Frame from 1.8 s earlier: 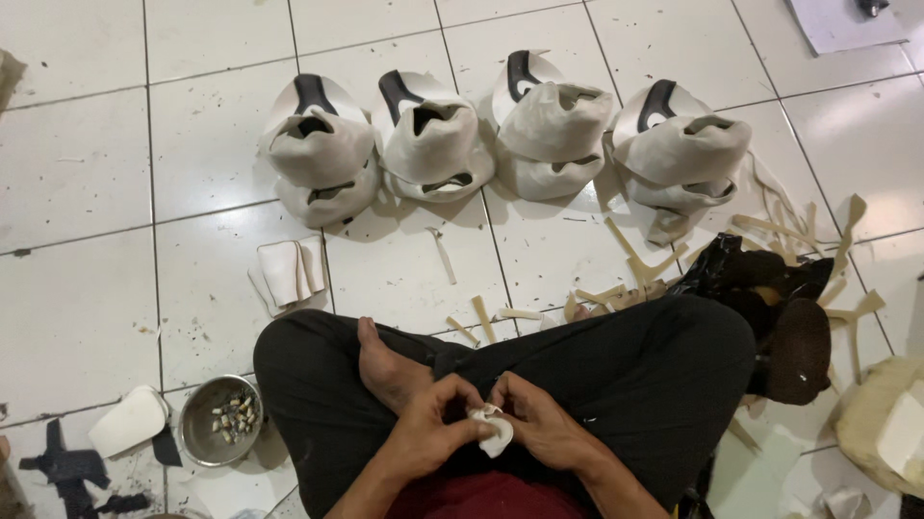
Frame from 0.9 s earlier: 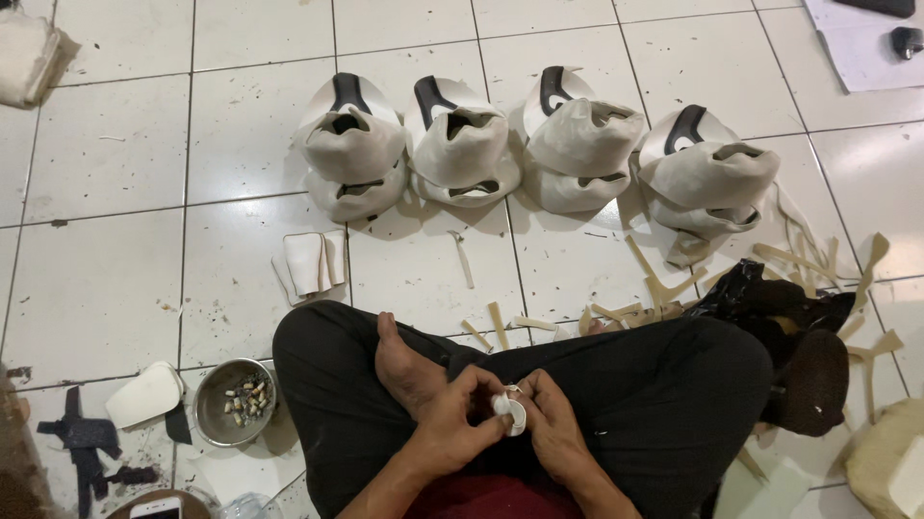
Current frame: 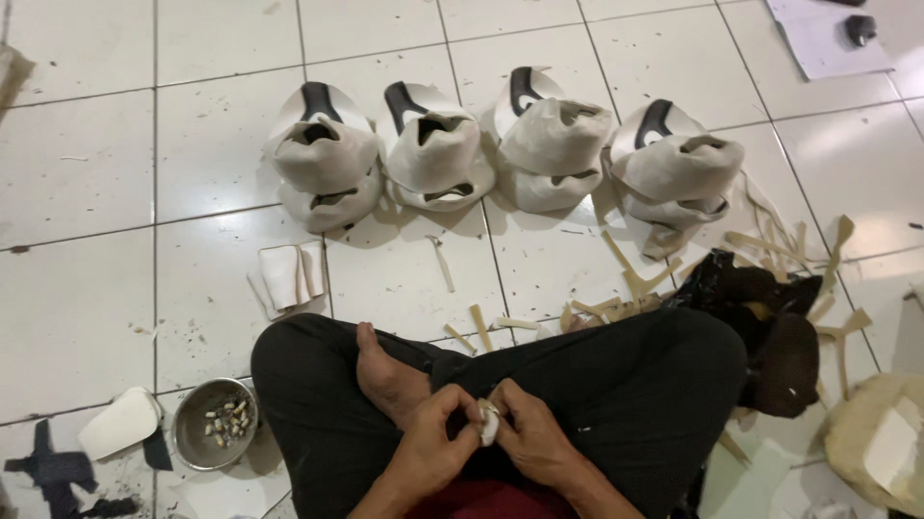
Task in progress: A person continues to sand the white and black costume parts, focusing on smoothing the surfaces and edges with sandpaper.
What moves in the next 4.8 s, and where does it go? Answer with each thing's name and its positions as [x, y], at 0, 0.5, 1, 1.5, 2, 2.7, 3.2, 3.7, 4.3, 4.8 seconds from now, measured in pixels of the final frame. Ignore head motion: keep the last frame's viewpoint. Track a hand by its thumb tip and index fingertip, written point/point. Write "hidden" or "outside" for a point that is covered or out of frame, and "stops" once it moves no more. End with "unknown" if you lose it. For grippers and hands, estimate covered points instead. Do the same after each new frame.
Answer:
small white padded fabric piece with tan inner side: [488, 422] [488, 414] [483, 406] [488, 399] [493, 397] [495, 391] [490, 386] [488, 387] [491, 372] [483, 378]
left hand: [485, 427]/[476, 431] [491, 430]/[488, 408] [480, 422]/[477, 410] [482, 408]/[484, 403] [493, 416]/[486, 397] [486, 407]/[482, 405] [489, 399]/[488, 388] [480, 404]/[481, 399] [482, 392]/[482, 385] [485, 411]/[489, 426]
right hand: [486, 424]/[503, 428] [491, 410]/[510, 421] [496, 417]/[506, 420] [496, 422]/[509, 428] [496, 404]/[515, 414] [496, 414]/[512, 422] [495, 402]/[496, 390] [494, 402]/[498, 407] [497, 393]/[496, 364] [489, 390]/[492, 390]

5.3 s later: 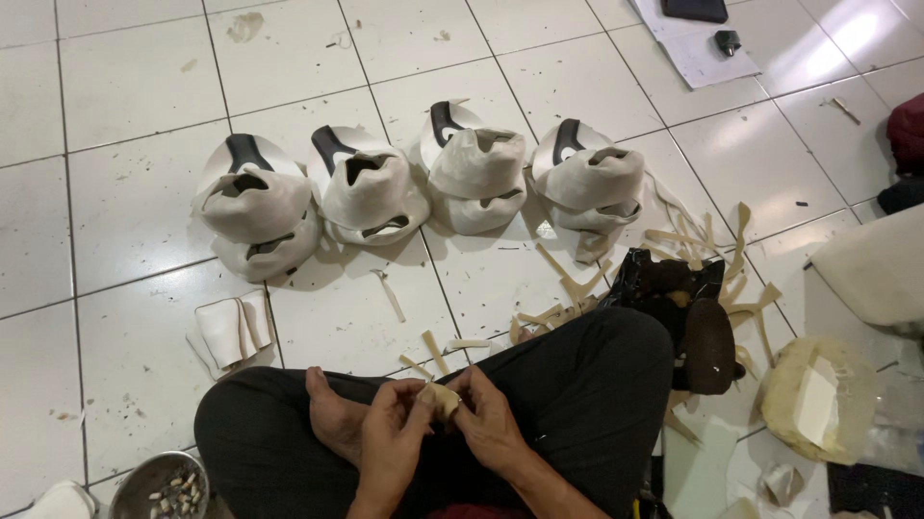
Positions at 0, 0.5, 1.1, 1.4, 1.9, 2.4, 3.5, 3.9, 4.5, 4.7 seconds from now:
small white padded fabric piece with tan inner side: [440, 399] [438, 410] [439, 423] [422, 383] [450, 394] [444, 398] [435, 432] [441, 408] [440, 421] [438, 420]
left hand: [429, 401]/[428, 395] [441, 409]/[440, 402] [440, 425]/[444, 415] [411, 380]/[404, 397] [436, 388]/[450, 387] [435, 399]/[454, 397] [443, 395]/[440, 413] [430, 381]/[442, 386] [435, 412]/[432, 426] [427, 404]/[422, 426]
right hand: [445, 406]/[451, 407] [442, 413]/[458, 418] [445, 431]/[456, 428] [454, 408]/[445, 395] [438, 420]/[438, 409] [452, 411]/[465, 421] [439, 479]/[421, 442] [426, 438]/[423, 419] [425, 460]/[463, 446] [428, 455]/[457, 456]

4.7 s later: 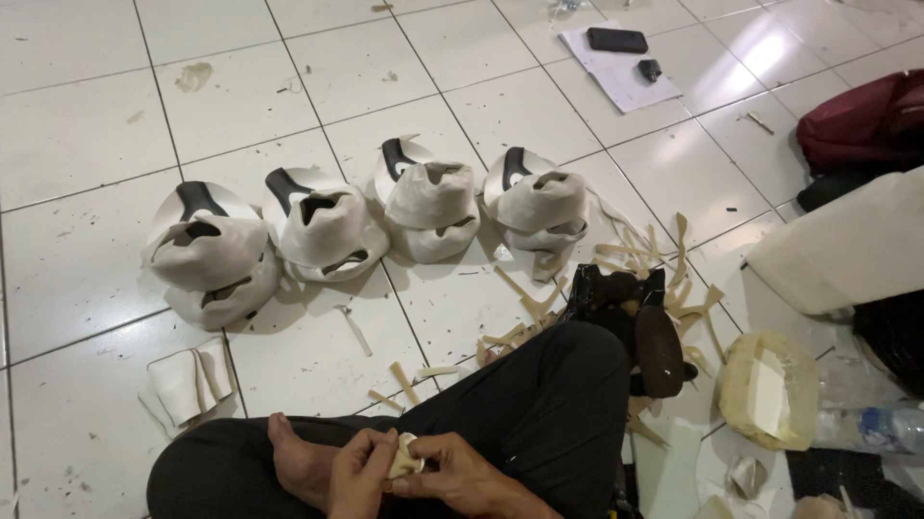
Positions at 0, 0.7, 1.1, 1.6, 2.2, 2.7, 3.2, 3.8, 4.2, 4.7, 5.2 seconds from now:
small white padded fabric piece with tan inner side: [404, 456] [411, 477] [404, 449] [406, 428] [413, 421] [415, 425] [406, 441] [403, 427] [411, 434] [421, 447] [417, 423]
left hand: [394, 441]/[390, 464] [411, 437]/[417, 449] [397, 432]/[404, 438] [410, 451]/[399, 433] [396, 440]/[400, 431] [395, 448]/[402, 436] [392, 468]/[403, 467] [380, 444]/[390, 443] [404, 462]/[414, 460] [404, 438]/[410, 444] [395, 415]/[395, 437]
right hand: [394, 493]/[424, 490] [415, 510]/[429, 498] [423, 447]/[399, 453] [411, 431]/[398, 434] [421, 428]/[405, 418] [420, 431]/[408, 426] [407, 451]/[400, 448] [423, 410]/[391, 415] [402, 473]/[400, 451] [429, 475]/[411, 449] [413, 473]/[404, 415]

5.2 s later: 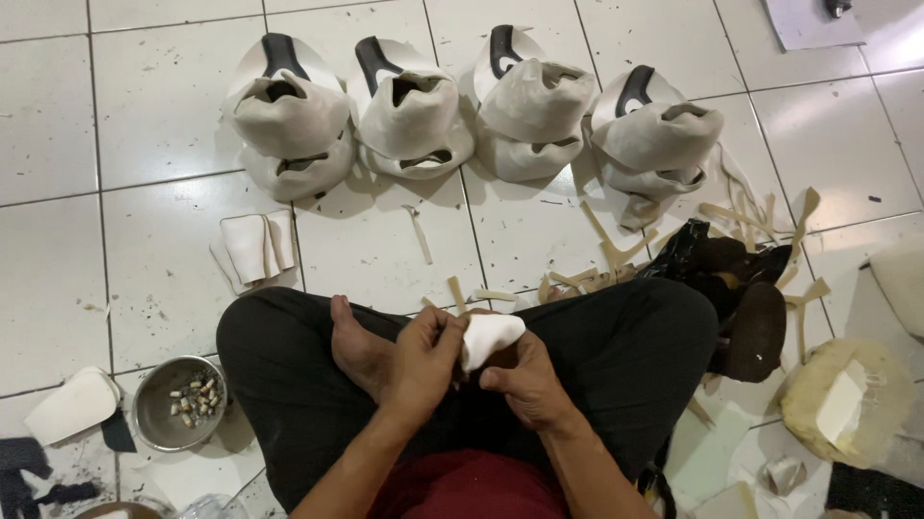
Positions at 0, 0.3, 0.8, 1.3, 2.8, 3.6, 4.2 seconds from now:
small white padded fabric piece with tan inner side: [488, 339] [493, 335] [489, 345] [493, 343] [495, 333] [497, 338] [501, 325]
left hand: [465, 325]/[461, 346] [463, 323]/[461, 341] [479, 326]/[476, 343] [472, 330]/[475, 337] [473, 333]/[472, 346] [471, 336]/[465, 347] [474, 329]/[472, 327]
right hand: [481, 386]/[476, 327] [471, 355]/[467, 315] [502, 347]/[475, 342] [485, 377]/[478, 342] [488, 343]/[464, 318] [510, 347]/[470, 328] [483, 339]/[474, 310]

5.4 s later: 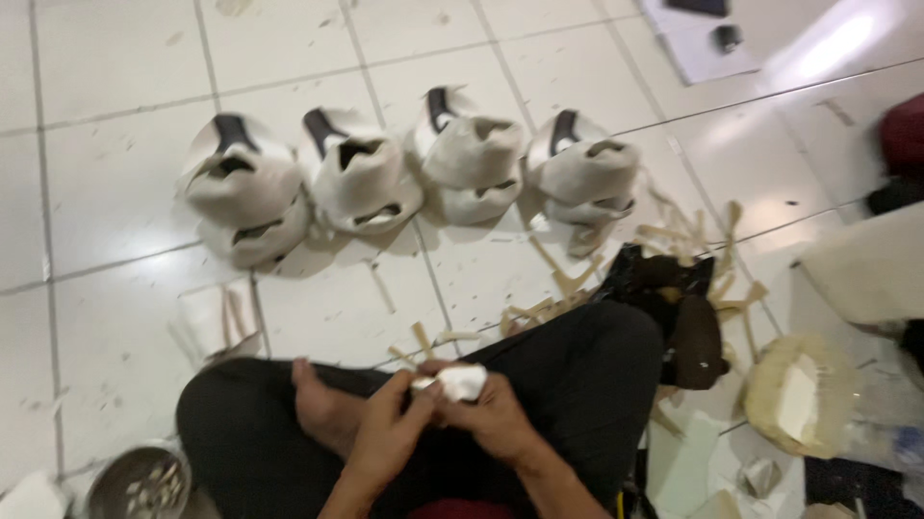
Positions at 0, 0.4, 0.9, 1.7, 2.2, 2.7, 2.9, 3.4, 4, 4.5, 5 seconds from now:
small white padded fabric piece with tan inner side: [458, 382] [445, 390] [449, 380] [449, 379] [443, 388] [439, 384] [444, 391] [439, 393] [444, 393] [433, 389] [438, 402]
left hand: [437, 396]/[435, 402] [422, 380]/[427, 385] [424, 369]/[434, 380] [397, 368]/[426, 370] [436, 400]/[430, 375] [408, 393]/[406, 373] [423, 401]/[419, 378] [431, 406]/[420, 402] [424, 388]/[416, 401] [421, 377]/[412, 385] [427, 381]/[423, 393]
right hand: [437, 409]/[426, 378] [436, 453]/[431, 356] [442, 403]/[432, 376] [432, 398]/[425, 374] [463, 404]/[428, 383] [442, 404]/[425, 371] [460, 411]/[427, 385] [448, 408]/[409, 381] [433, 403]/[422, 392] [404, 414]/[402, 381] [435, 432]/[421, 412]

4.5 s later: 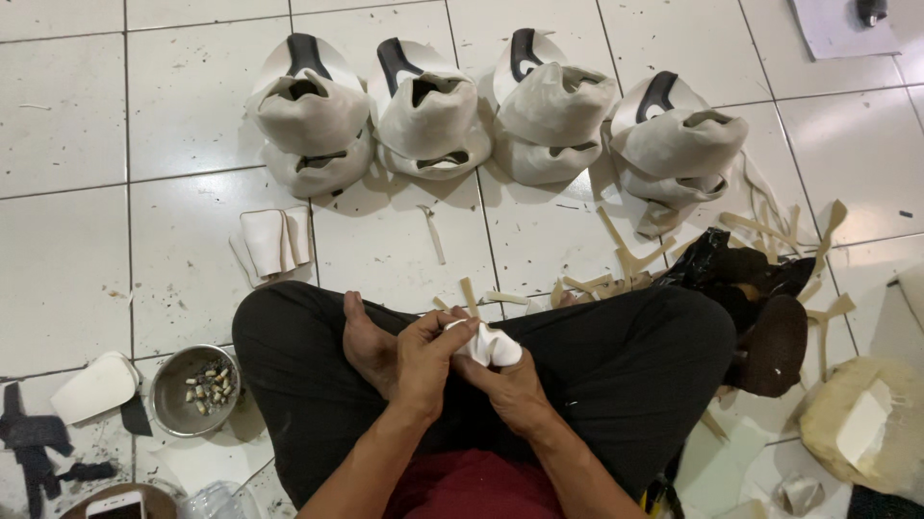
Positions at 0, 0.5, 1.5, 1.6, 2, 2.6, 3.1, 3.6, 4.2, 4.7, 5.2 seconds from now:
small white padded fabric piece with tan inner side: [487, 345] [489, 358] [491, 349] [491, 350] [501, 344] [488, 351] [489, 344] [482, 357] [490, 328] [489, 331] [488, 321]
left hand: [477, 330]/[467, 337] [484, 336]/[478, 347] [460, 341]/[467, 355] [469, 342]/[474, 351] [485, 342]/[484, 350] [480, 338]/[471, 349] [447, 302]/[480, 329] [468, 326]/[460, 356] [470, 320]/[469, 334] stops
right hand: [455, 363]/[455, 331] [481, 387]/[468, 365] [480, 354]/[459, 340] [483, 358]/[469, 347] [467, 366]/[471, 352] [466, 376]/[464, 360] [483, 367]/[475, 341] [463, 386]/[452, 368] [470, 359]/[473, 332] [475, 349]/[465, 327] [461, 344]/[464, 333]

